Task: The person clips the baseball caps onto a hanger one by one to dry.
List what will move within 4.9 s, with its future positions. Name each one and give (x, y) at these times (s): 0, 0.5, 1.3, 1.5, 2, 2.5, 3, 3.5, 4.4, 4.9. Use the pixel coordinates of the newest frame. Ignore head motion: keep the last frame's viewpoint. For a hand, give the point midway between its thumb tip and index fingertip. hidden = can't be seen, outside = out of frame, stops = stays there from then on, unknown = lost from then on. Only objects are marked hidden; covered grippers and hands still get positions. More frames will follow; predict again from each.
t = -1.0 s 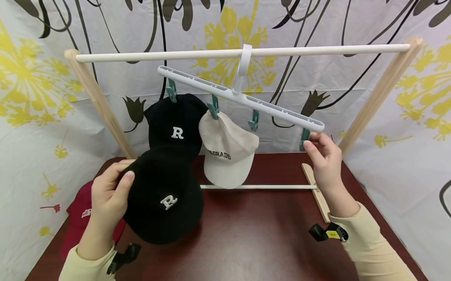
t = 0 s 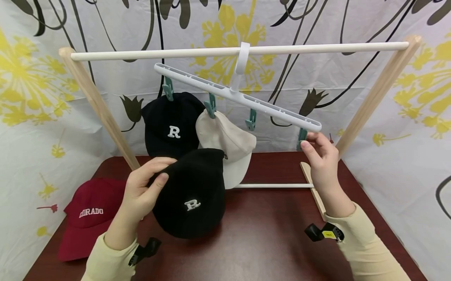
black baseball cap with white R: (190, 194) (199, 194) (221, 198) (224, 197) (230, 193) (241, 194) (249, 197) (254, 195) (257, 190) (260, 193)
white hanger with green clips: (235, 95) (236, 95) (234, 97) (232, 97) (236, 98) (237, 98) (232, 100) (230, 100) (226, 100) (224, 101)
left hand: (175, 174) (187, 176) (210, 175) (213, 173) (224, 171) (238, 172) (249, 173) (258, 171) (267, 165) (276, 168)
right hand: (306, 139) (306, 141) (305, 141) (305, 141) (310, 138) (310, 136) (306, 137) (304, 139) (300, 140) (296, 142)

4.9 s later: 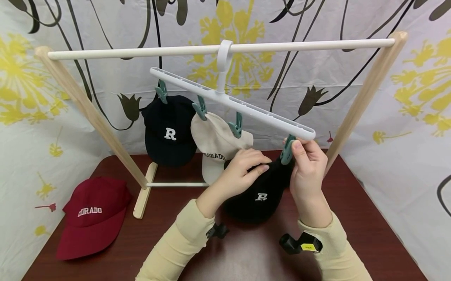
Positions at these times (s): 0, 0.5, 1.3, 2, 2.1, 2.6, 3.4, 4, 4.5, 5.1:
black baseball cap with white R: (259, 191) (260, 193) (256, 192) (258, 190) (259, 191) (261, 188) (268, 183) (270, 182) (275, 178) (281, 175)
white hanger with green clips: (222, 98) (221, 98) (221, 96) (219, 94) (219, 94) (221, 93) (228, 93) (227, 93) (230, 94) (233, 95)
left hand: (275, 166) (281, 165) (279, 161) (277, 157) (276, 156) (271, 155) (246, 165) (221, 174) (201, 178) (181, 183)
right hand: (295, 140) (292, 142) (290, 142) (286, 143) (286, 143) (284, 144) (293, 140) (294, 138) (299, 136) (305, 134)

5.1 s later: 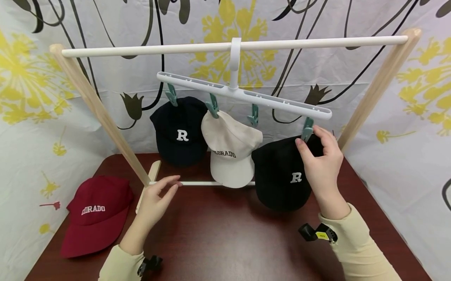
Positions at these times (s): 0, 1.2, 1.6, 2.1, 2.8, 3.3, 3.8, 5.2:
left hand: (183, 182) (144, 192) (136, 193) (128, 191) (110, 191) (103, 188) (97, 182) (86, 182)
right hand: (308, 132) (320, 134) (322, 134) (320, 140) (290, 146) (276, 145) (275, 141) (268, 111)

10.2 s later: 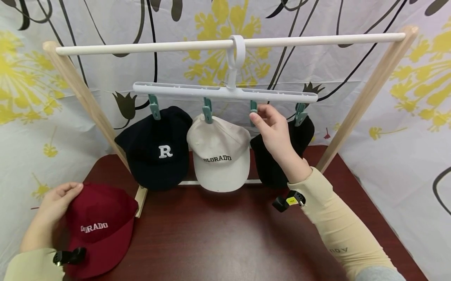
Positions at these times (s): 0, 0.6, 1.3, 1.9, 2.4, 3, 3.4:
red Colorado baseball cap: hidden (109, 217) (116, 210) (116, 204) (107, 203) (98, 195) (93, 192)

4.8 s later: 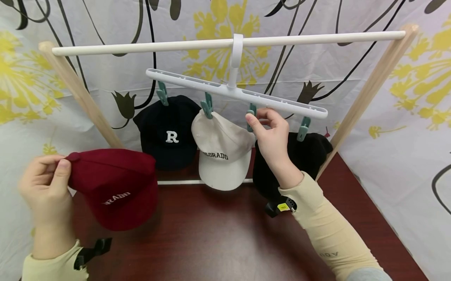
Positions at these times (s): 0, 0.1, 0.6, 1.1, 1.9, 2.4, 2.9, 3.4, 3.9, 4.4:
red Colorado baseball cap: (116, 187) (119, 188) (130, 186) (143, 184) (163, 186) (182, 185) (196, 185) (207, 184) (213, 182) (216, 179)
white hanger with green clips: (232, 92) (232, 92) (232, 93) (231, 93) (226, 94) (225, 94) stops
left hand: (72, 159) (75, 158) (86, 157) (97, 155) (121, 155) (151, 153) (172, 152) (189, 151) (202, 146) (207, 144)

